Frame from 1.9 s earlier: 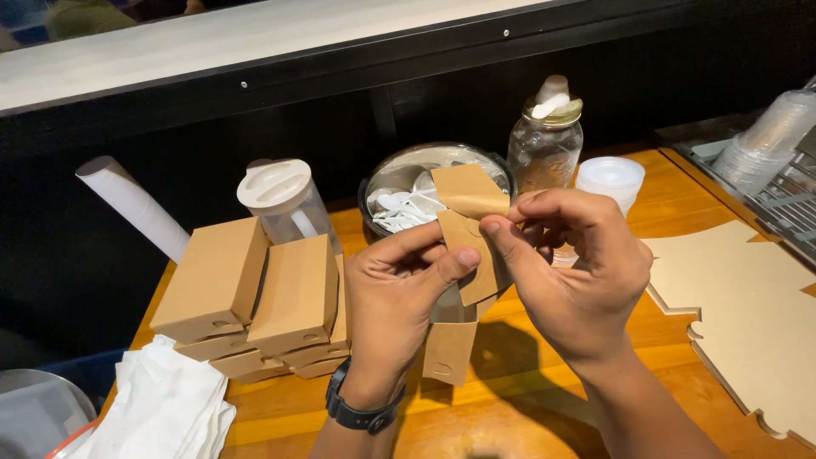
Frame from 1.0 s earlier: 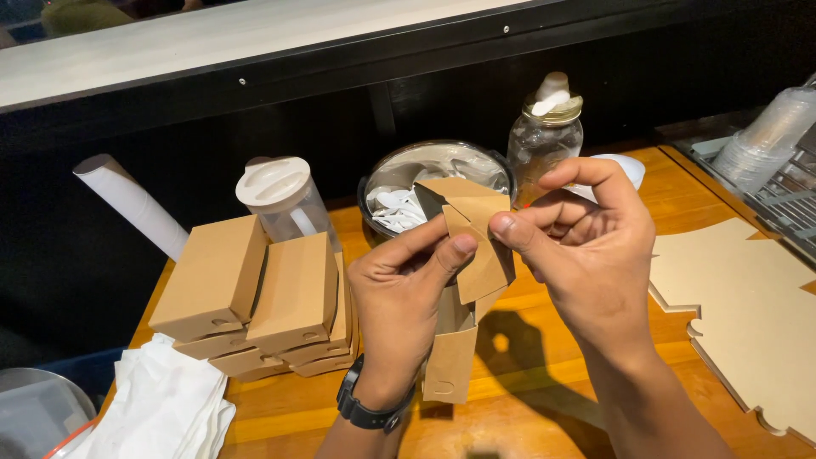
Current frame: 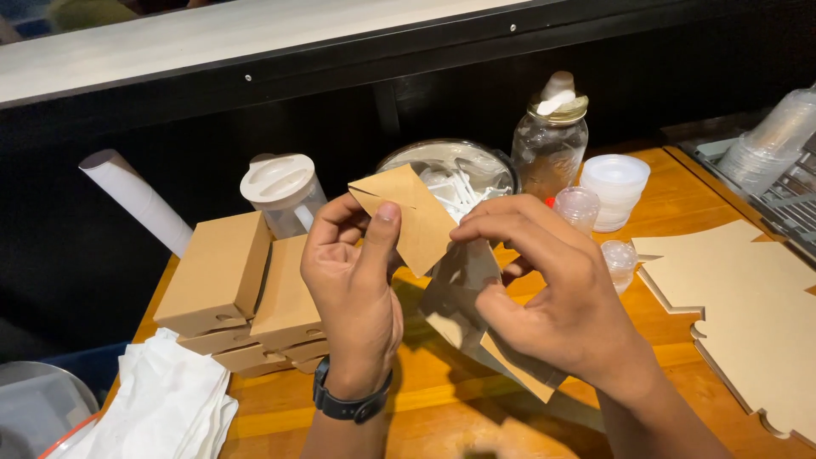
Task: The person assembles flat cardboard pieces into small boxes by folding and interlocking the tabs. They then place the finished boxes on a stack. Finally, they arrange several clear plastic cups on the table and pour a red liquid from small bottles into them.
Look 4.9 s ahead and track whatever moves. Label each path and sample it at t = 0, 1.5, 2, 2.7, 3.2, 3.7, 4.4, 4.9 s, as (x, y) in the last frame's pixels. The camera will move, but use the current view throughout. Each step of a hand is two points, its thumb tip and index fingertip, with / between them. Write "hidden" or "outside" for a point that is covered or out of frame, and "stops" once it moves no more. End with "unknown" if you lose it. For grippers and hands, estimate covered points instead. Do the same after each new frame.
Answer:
brown cardboard box: (446, 261) (439, 245) (441, 244) (438, 244) (480, 207) (498, 178) (495, 177) (496, 172)
left hand: (387, 210)/(369, 197) (452, 236)/(439, 223) (450, 239)/(434, 231) (456, 241)/(443, 235) (534, 320)/(500, 256) (423, 221)/(409, 158) (415, 212)/(403, 174) (515, 250)/(465, 166)
right hand: (506, 283)/(456, 240) (481, 232)/(492, 238) (486, 237)/(495, 248) (483, 242)/(493, 247) (544, 200)/(529, 124) (568, 169)/(583, 113) (568, 181)/(598, 107) (528, 202)/(568, 116)

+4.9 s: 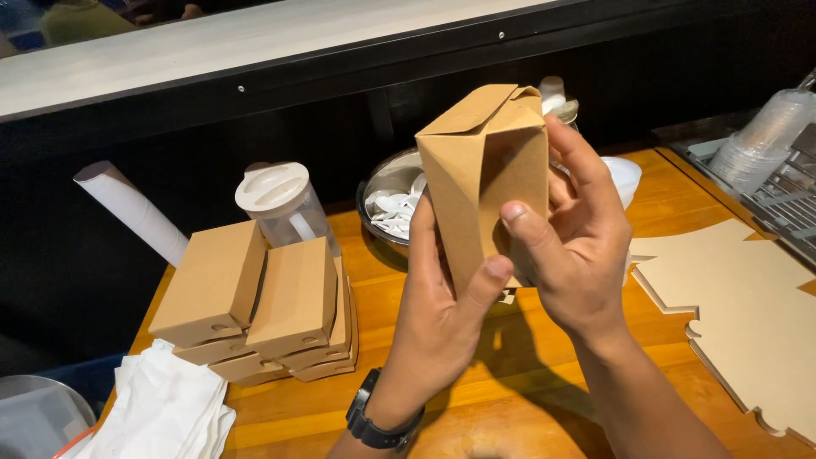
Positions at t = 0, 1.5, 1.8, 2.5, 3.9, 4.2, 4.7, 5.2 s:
brown cardboard box: (485, 179) (288, 259) (281, 266) stops
left hand: (501, 257)/(453, 174) (323, 278)/(289, 271) (458, 321)/(448, 332) (454, 325)/(456, 327) (437, 293)/(397, 250) (442, 294)/(412, 250) stops
right hand: (515, 208)/(552, 124) (575, 321)/(531, 236) (570, 273)/(579, 299) (457, 276)/(471, 225) (457, 283)/(455, 238) (455, 288)/(449, 239) (463, 276)/(446, 240) (493, 254)/(495, 250)

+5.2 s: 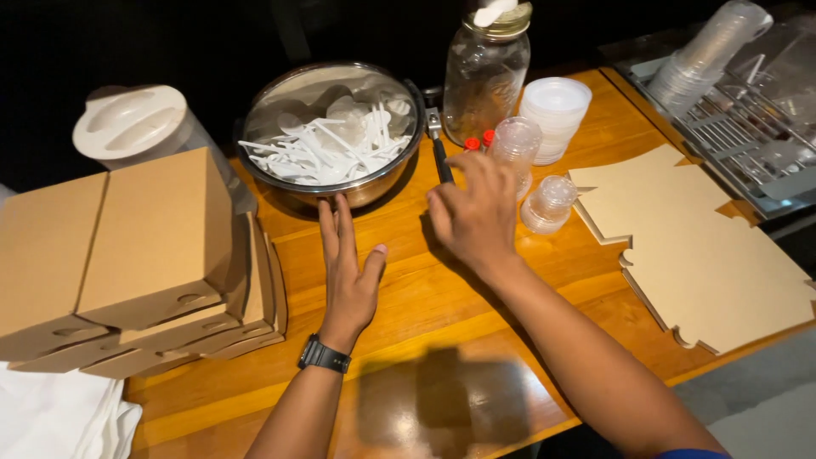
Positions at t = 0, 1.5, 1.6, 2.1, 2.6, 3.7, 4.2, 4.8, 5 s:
clear plastic cup: (513, 150) (427, 245) (428, 243) (419, 198) (356, 242) (356, 242) (356, 242) (350, 243) (346, 244)
clear plastic cup: hidden (413, 251) (415, 249) (470, 328) (471, 372) (427, 221) (421, 226) stops
clear plastic cup: hidden (402, 258) (403, 254) (459, 322) (460, 365) (374, 414) (475, 294) (507, 202) (500, 212)
left hand: (381, 246)/(339, 193) (403, 289)/(374, 224) (394, 281)/(372, 223) (415, 320)/(447, 268) (413, 380)/(445, 302) (337, 403)/(385, 293) (409, 350)/(362, 252) (364, 274)/(282, 206) (369, 275)/(282, 208)
right hand: (437, 192)/(439, 187) (442, 247)/(430, 192) (445, 241)/(432, 203) (434, 217)/(437, 177) (404, 255)/(402, 201) (427, 262)/(442, 197) (480, 319)/(493, 222) (489, 224)/(555, 154) (483, 244)/(537, 163)

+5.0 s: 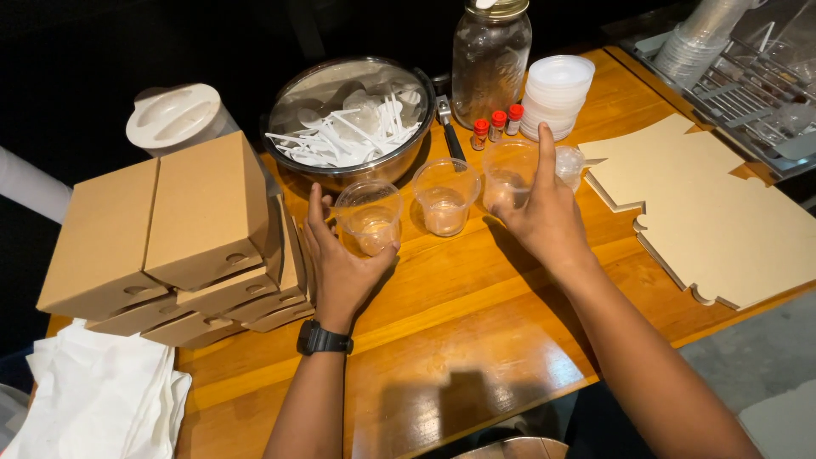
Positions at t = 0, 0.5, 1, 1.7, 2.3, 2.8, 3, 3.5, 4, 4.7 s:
clear plastic cup: (513, 176) (496, 168) stops
small red-capped bottle with orange label: (479, 134) (479, 134) (442, 167) (366, 236) (361, 217) (370, 170) stops
left hand: (392, 247)/(311, 186) (401, 243)/(388, 225) (397, 243)/(396, 237) (367, 244)/(356, 223) (344, 237)/(334, 218) (389, 242)/(306, 201) (381, 239)/(320, 201) (383, 239)/(345, 204) stops
right hand: (499, 213)/(546, 131) (479, 117)/(491, 104) (461, 119)/(470, 104) (359, 205)/(349, 214) (347, 223)/(340, 192) (364, 183)/(346, 160) (372, 183)/(351, 161) (381, 175)/(354, 152) stops

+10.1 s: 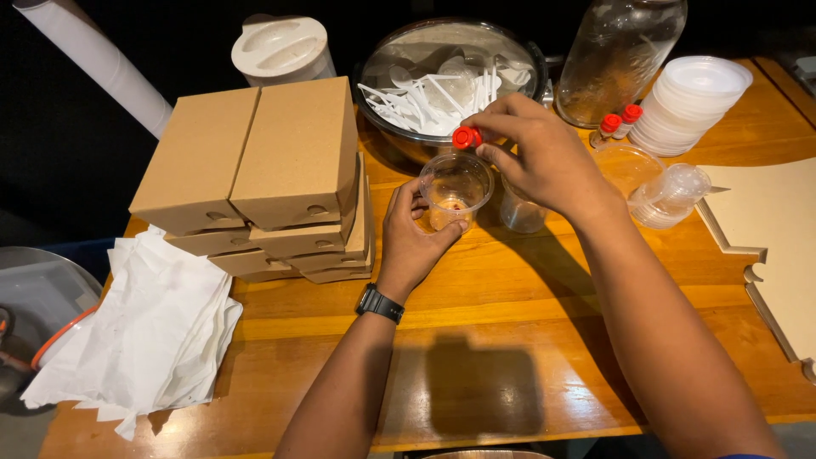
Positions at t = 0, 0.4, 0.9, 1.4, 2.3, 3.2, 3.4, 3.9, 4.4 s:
small red-capped bottle with orange label: (476, 136) (484, 123) (497, 122) (496, 143) (489, 142) (522, 138) (522, 140) (604, 72) hidden
left hand: (466, 229)/(431, 177) (433, 238)/(404, 175) (457, 147)/(485, 123) (480, 105)/(491, 96) (458, 82)/(469, 86) (562, 165)/(532, 83) (558, 162)/(533, 81) (551, 199)/(548, 121) (543, 226)/(555, 154)
right hand: (481, 150)/(469, 126) (483, 130)/(470, 105) (511, 116)/(483, 107) (513, 141)/(473, 131) (504, 130)/(461, 151) (531, 112)/(489, 161) (529, 119)/(487, 155) (613, 75)/(599, 50) (572, 161)/(590, 130)

